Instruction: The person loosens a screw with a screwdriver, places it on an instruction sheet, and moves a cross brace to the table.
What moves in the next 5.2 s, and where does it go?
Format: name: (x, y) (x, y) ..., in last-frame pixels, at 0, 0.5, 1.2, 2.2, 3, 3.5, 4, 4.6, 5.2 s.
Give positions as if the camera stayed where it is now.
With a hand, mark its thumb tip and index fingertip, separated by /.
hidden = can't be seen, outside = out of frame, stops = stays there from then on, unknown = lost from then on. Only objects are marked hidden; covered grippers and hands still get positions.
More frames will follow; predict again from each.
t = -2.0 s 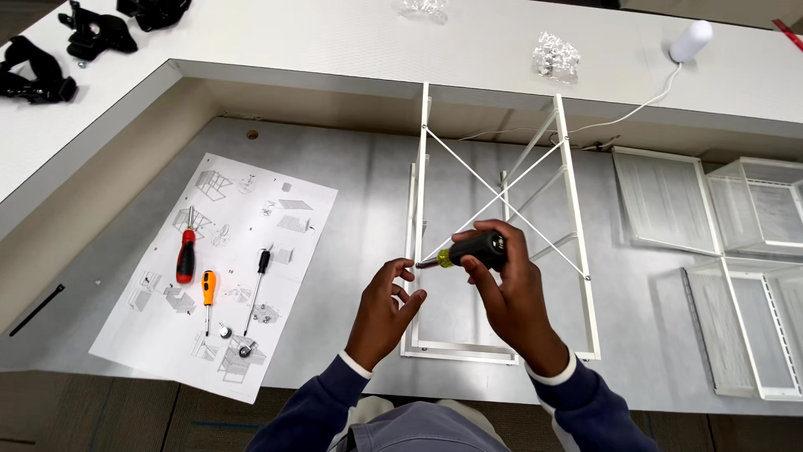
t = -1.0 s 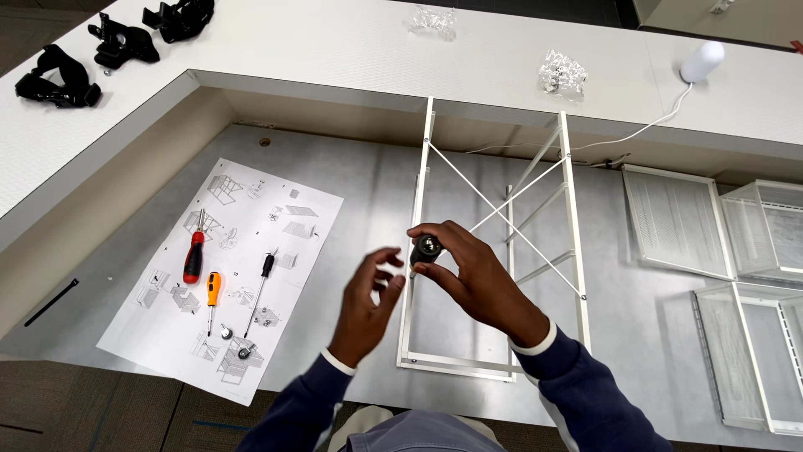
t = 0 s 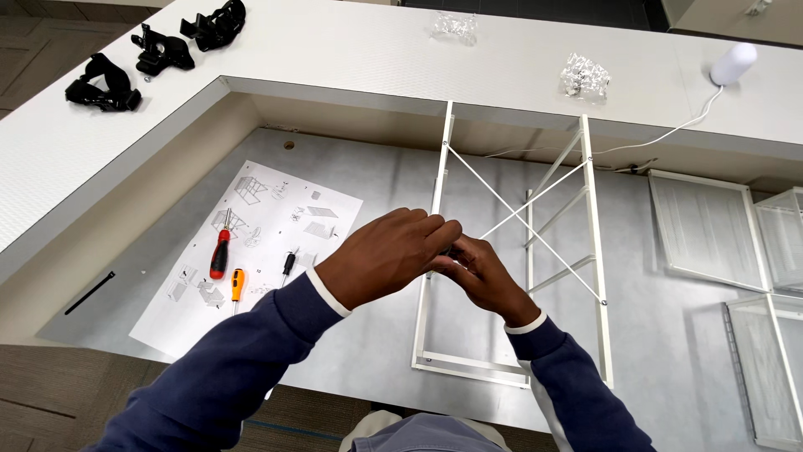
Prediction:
black and yellow-green screwdriver: (450, 252) (448, 250) (440, 249) (434, 240) (428, 238) (426, 240) (423, 239) (430, 251) (432, 241)
left hand: (455, 271)/(442, 246) (457, 255)/(436, 242) (451, 257)/(440, 239) (454, 254)/(431, 227) (444, 255)/(432, 228) (442, 256)/(431, 233) (437, 259)/(424, 231) (434, 252)/(454, 226) (441, 257)/(438, 229)
right hand: (436, 264)/(427, 252) (427, 264)/(436, 241) (441, 251)/(420, 242) (448, 259)/(428, 229) (422, 261)/(424, 233) (425, 261)/(428, 236) (416, 264)/(424, 237) (429, 248)/(431, 230) (434, 256)/(425, 234)

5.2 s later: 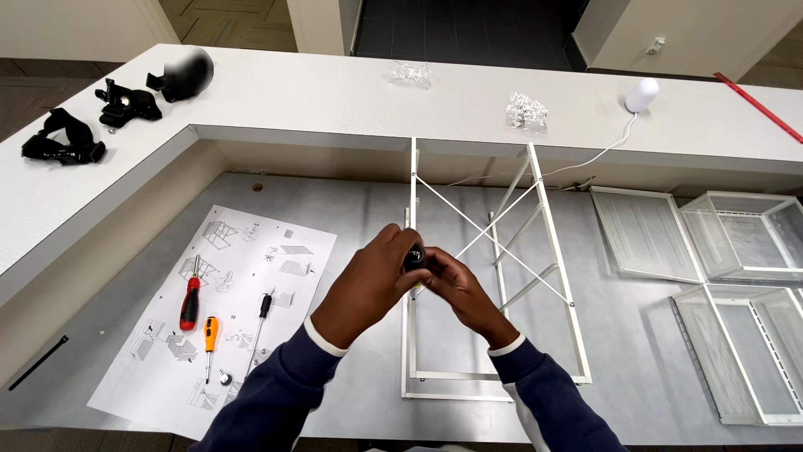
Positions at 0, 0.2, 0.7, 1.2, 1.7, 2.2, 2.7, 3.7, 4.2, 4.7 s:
black and yellow-green screwdriver: (415, 261) (423, 262) (425, 265) (418, 260) (420, 258) (419, 263) (418, 253) (441, 277) (458, 268) (456, 274)
left hand: (427, 274)/(420, 249) (441, 273)/(425, 248) (441, 275)/(446, 245) (429, 268)/(437, 243) (428, 268)/(442, 241) (448, 270)/(422, 249) (439, 261)/(425, 238) (413, 306)/(417, 297) (412, 298)/(408, 296) (299, 356)/(297, 357)
right hand: (418, 275)/(407, 257) (411, 283)/(410, 259) (420, 279)/(414, 262) (419, 274)/(409, 252) (417, 268)/(408, 246) (412, 289)/(421, 262) (412, 281)/(416, 251) (433, 290)/(436, 262) (446, 282)/(452, 252) (444, 283)/(449, 255)

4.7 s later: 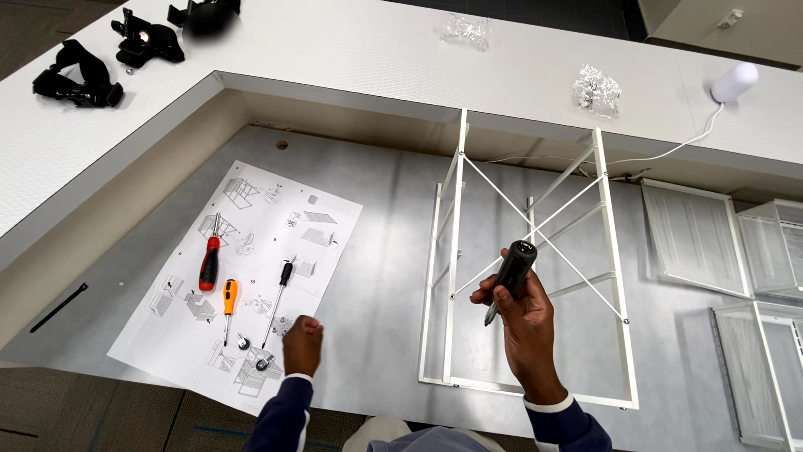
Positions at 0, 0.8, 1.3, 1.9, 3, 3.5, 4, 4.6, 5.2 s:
black and yellow-green screwdriver: (511, 276) (515, 308) (577, 310) (669, 260) (662, 145) (669, 145) (669, 131) (650, 142) (662, 131)
left hand: (320, 326)/(318, 327) (288, 327)/(288, 327) (351, 283)/(347, 285) (469, 237)/(464, 236) (588, 203)/(588, 202) (612, 187)/(609, 187) (683, 141)/(690, 106) (663, 137)/(665, 119) (686, 127)/(641, 124)
right hand: (499, 287)/(503, 253) (505, 314)/(511, 286) (568, 314)/(575, 295) (666, 263)/(667, 243) (652, 146)/(660, 128) (660, 146)/(662, 130) (654, 142)/(655, 125) (646, 142)/(636, 133) (638, 147)/(654, 139)

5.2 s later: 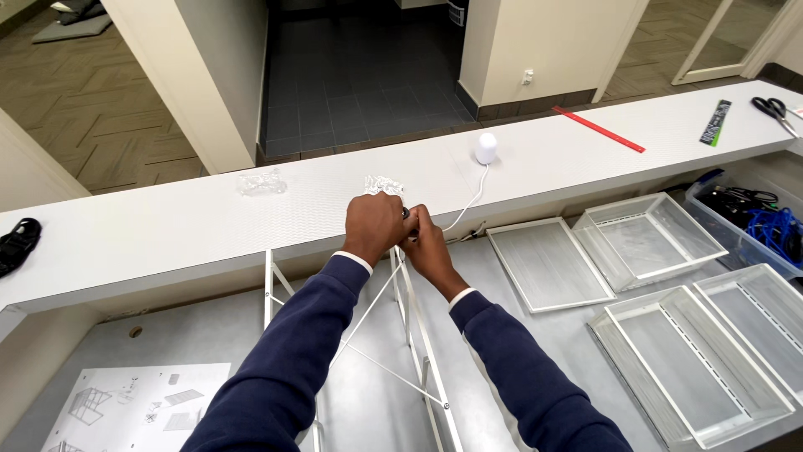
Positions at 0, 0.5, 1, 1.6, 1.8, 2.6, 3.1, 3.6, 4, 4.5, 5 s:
black and yellow-green screwdriver: (406, 218) (401, 223) (400, 222) (409, 228) (407, 230) (400, 232) (411, 225) (409, 229) (405, 231) (410, 234) (411, 217)
left hand: (414, 213)/(389, 219) (406, 217)/(391, 206) (395, 221)/(396, 203) (402, 227)/(402, 215) (393, 219)/(391, 212) (409, 208)/(379, 213) (416, 211)/(399, 204) (412, 210)/(391, 208) (408, 208)/(390, 209) (413, 210)/(393, 210) (409, 224)/(410, 199)
right hand: (399, 236)/(408, 224) (397, 231)/(394, 221) (390, 231)/(397, 224) (390, 235)/(394, 215) (390, 239)/(391, 224) (383, 240)/(393, 221) (396, 234)/(404, 218) (390, 238)/(399, 225) (390, 242)/(396, 225) (394, 240)/(400, 228) (401, 238)/(404, 231)

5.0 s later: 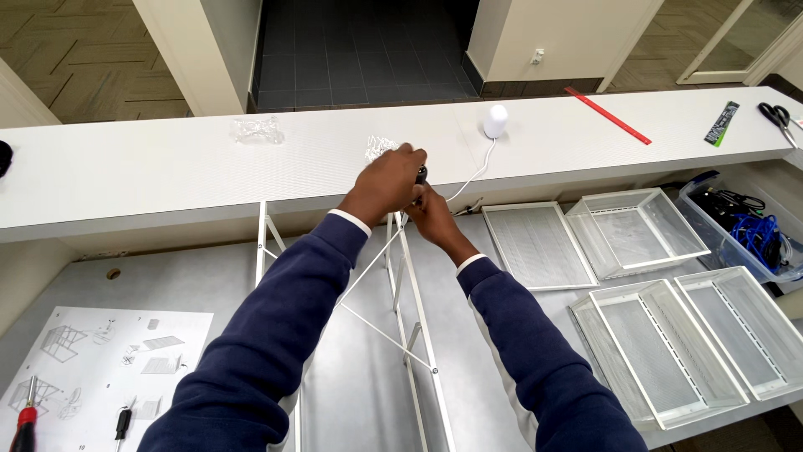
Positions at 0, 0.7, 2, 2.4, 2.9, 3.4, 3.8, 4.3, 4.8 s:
black and yellow-green screwdriver: (419, 182) (417, 187) (415, 185) (418, 178) (414, 175) (430, 185) (436, 183) (455, 183) (442, 221)
left hand: (418, 189)/(421, 163) (427, 199)/(438, 184) (402, 224)/(402, 220) (402, 222)/(400, 217) (407, 224)/(399, 217) (404, 218)/(400, 217) (403, 221)/(400, 218) (404, 221)/(401, 225) (362, 218)/(355, 224)
right hand: (404, 203)/(407, 197) (400, 206)/(398, 203) (401, 196)/(417, 175) (409, 195)/(417, 172) (413, 187)/(422, 163) (410, 182)/(425, 178) (423, 177)/(450, 150) (449, 172)/(474, 158) (445, 207)/(467, 196)

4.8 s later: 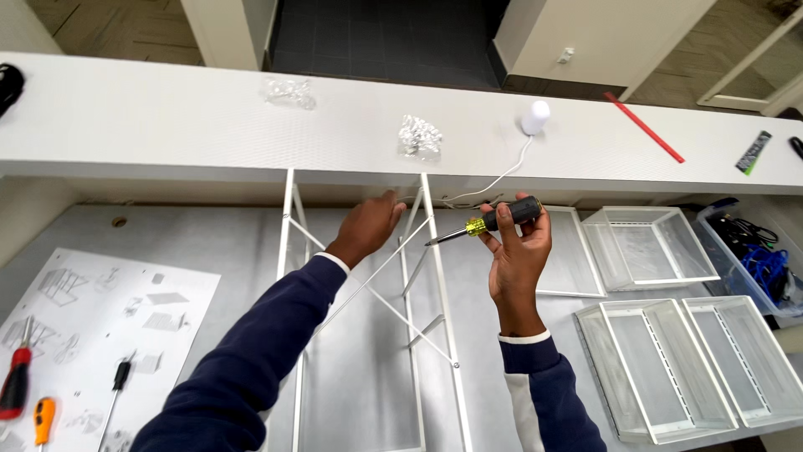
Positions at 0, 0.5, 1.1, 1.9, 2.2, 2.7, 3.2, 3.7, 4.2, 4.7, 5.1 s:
black and yellow-green screwdriver: (493, 220) (423, 280) (363, 336) (367, 351) (393, 354) (516, 354) (525, 357) (520, 354) (487, 348) (476, 351) (480, 347)
left hand: (402, 204)/(390, 209) (185, 291)/(185, 298) outside (118, 449)/(108, 451) (162, 410)/(159, 403) (252, 331)/(259, 328) (267, 325)/(274, 323) (276, 327)/(273, 319) (361, 311)/(358, 300) (498, 352)/(518, 330) (485, 342)/(481, 325)
right hand: (501, 206)/(521, 197) (433, 266)/(448, 250) (374, 320)/(382, 311) (377, 336)/(387, 325) (407, 340)/(416, 331) (537, 345)/(549, 335) (536, 350)/(554, 337) (524, 348)/(541, 332) (474, 358)/(499, 332) (480, 349)/(490, 335) (475, 346)/(482, 334)

